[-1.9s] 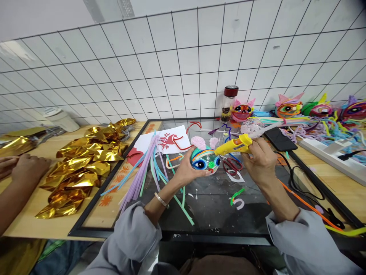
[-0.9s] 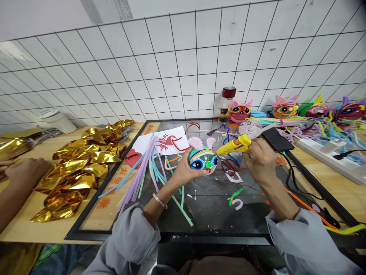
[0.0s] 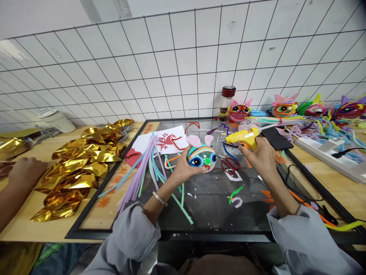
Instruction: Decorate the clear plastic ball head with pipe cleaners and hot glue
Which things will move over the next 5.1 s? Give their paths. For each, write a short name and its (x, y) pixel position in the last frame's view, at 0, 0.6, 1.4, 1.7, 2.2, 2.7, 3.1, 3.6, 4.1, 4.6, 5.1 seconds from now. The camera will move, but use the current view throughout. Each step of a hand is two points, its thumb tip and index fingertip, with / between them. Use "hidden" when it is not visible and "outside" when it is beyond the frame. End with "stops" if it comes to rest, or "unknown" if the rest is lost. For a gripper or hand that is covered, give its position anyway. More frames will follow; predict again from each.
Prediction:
clear plastic ball head with pink ears and blue eyes: (202, 158) (182, 141) (176, 139) (188, 144) (204, 159) stops
yellow hot glue gun: (245, 137) (240, 151) (246, 155) stops
left hand: (207, 169)/(192, 145) (187, 149)/(172, 133) (182, 145)/(165, 130) (194, 153)/(177, 134) (210, 172)/(195, 145) (210, 172)/(196, 144) (210, 173)/(197, 144) (209, 173)/(198, 144) (210, 173)/(198, 143) (210, 173)/(197, 144) (207, 166)/(197, 145)
right hand: (240, 146)/(248, 145) (240, 155)/(246, 155) (192, 154)/(189, 157) (226, 139)/(224, 138) (223, 152)/(213, 150) (218, 156)/(209, 156) (216, 158)/(207, 156) (215, 160)/(207, 158) stops

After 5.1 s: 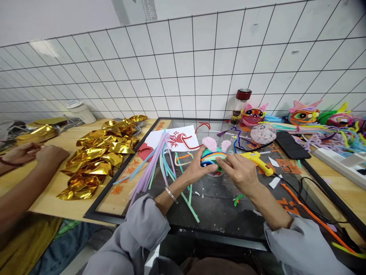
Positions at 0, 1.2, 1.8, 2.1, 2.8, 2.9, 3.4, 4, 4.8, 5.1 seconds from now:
left hand: (218, 167)/(207, 146) (209, 157)/(208, 149) unknown
right hand: (224, 161)/(218, 160) (236, 155)/(233, 157) (227, 159)/(225, 162) (227, 159)/(225, 162) (227, 160)/(227, 162) (227, 159)/(225, 163) (227, 160)/(217, 164) (228, 162)/(216, 164) (222, 164)/(217, 165) (222, 163)/(220, 165)

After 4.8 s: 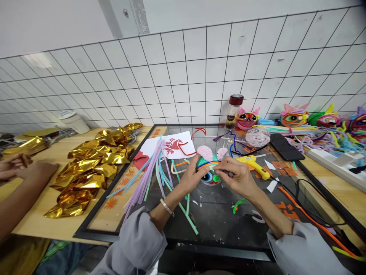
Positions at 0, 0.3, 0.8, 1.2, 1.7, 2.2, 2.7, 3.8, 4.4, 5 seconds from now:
left hand: (208, 167)/(207, 157) (209, 168)/(207, 157) (209, 169)/(207, 157) (211, 169)/(207, 157) (208, 167)/(205, 157) (202, 161)/(204, 156) (203, 164)/(204, 157) (208, 169)/(205, 157) (211, 171)/(208, 157) (203, 168)/(207, 157)
right hand: (218, 171)/(213, 172) (218, 170)/(216, 172) (218, 168)/(217, 172) (217, 168)/(216, 172) (218, 166)/(225, 166) stops

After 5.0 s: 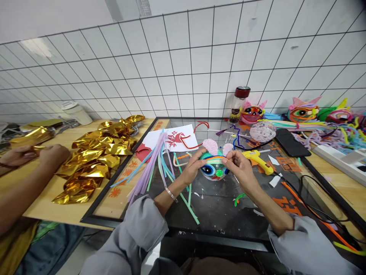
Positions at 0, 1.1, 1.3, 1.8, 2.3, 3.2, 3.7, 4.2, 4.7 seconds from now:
clear plastic ball head with pink ears and blue eyes: (214, 167) (214, 166) (213, 166) (212, 165) (212, 163) (200, 149) (203, 149) (204, 151) (209, 155)
yellow hot glue gun: (256, 158) (256, 158) (256, 158) (256, 158) (256, 158) (256, 158) (267, 162) (263, 158) (260, 156)
red-handled scissors: hidden hidden hidden hidden hidden (236, 165) (224, 160) (224, 160) (227, 161)
left hand: (205, 161)/(209, 151) (207, 165)/(211, 155) (207, 163)/(210, 153) (212, 164)/(212, 152) (211, 166)/(209, 150) (205, 159)/(193, 141) (207, 161)/(195, 141) (209, 163)/(196, 140) (214, 167)/(203, 144)
right hand: (222, 160)/(228, 161) (219, 164)/(228, 161) (219, 164)/(227, 161) (219, 164)/(226, 162) (229, 155)/(226, 154) (242, 170)/(243, 170) (239, 157)/(237, 154) unknown

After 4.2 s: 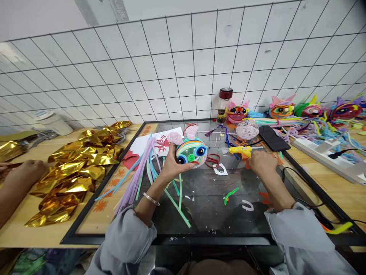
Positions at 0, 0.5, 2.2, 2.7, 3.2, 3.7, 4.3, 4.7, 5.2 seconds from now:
clear plastic ball head with pink ears and blue eyes: (191, 153) (197, 156) hidden (206, 155) stops
red-handled scissors: (213, 160) (216, 161) (222, 157) hidden hidden hidden hidden hidden hidden
left hand: (196, 165)/(183, 142) (201, 168)/(190, 146) unknown

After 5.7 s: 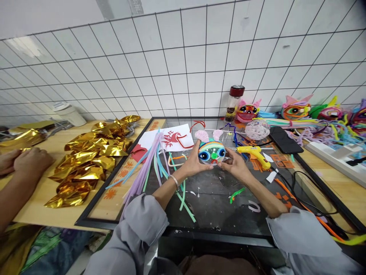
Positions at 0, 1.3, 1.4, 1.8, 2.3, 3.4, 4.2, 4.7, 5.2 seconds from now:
clear plastic ball head with pink ears and blue eyes: (212, 153) (210, 153) (210, 153) (210, 152) (208, 150) (201, 142) (205, 145) (212, 154) (212, 152)
red-handled scissors: hidden (225, 159) (225, 159) (225, 159) (225, 159) (209, 159) (214, 158) hidden hidden
small white paper scrap with cut-out: hidden hidden hidden hidden hidden (213, 173) (202, 165) hidden hidden
left hand: (215, 169)/(201, 138) (213, 168)/(200, 140) (213, 168)/(202, 142) (213, 166)/(200, 140) (212, 162)/(198, 138) (208, 152)/(191, 131) (210, 156)/(194, 134) (215, 168)/(204, 141) (215, 166)/(202, 140)
right hand: (217, 164)/(218, 149) (216, 165)/(220, 147) (216, 165)/(220, 146) (215, 164)/(218, 147) (216, 164)/(216, 152) (212, 163)/(211, 159) (215, 163)/(211, 158) (225, 159)/(221, 146) (223, 158)/(220, 144)

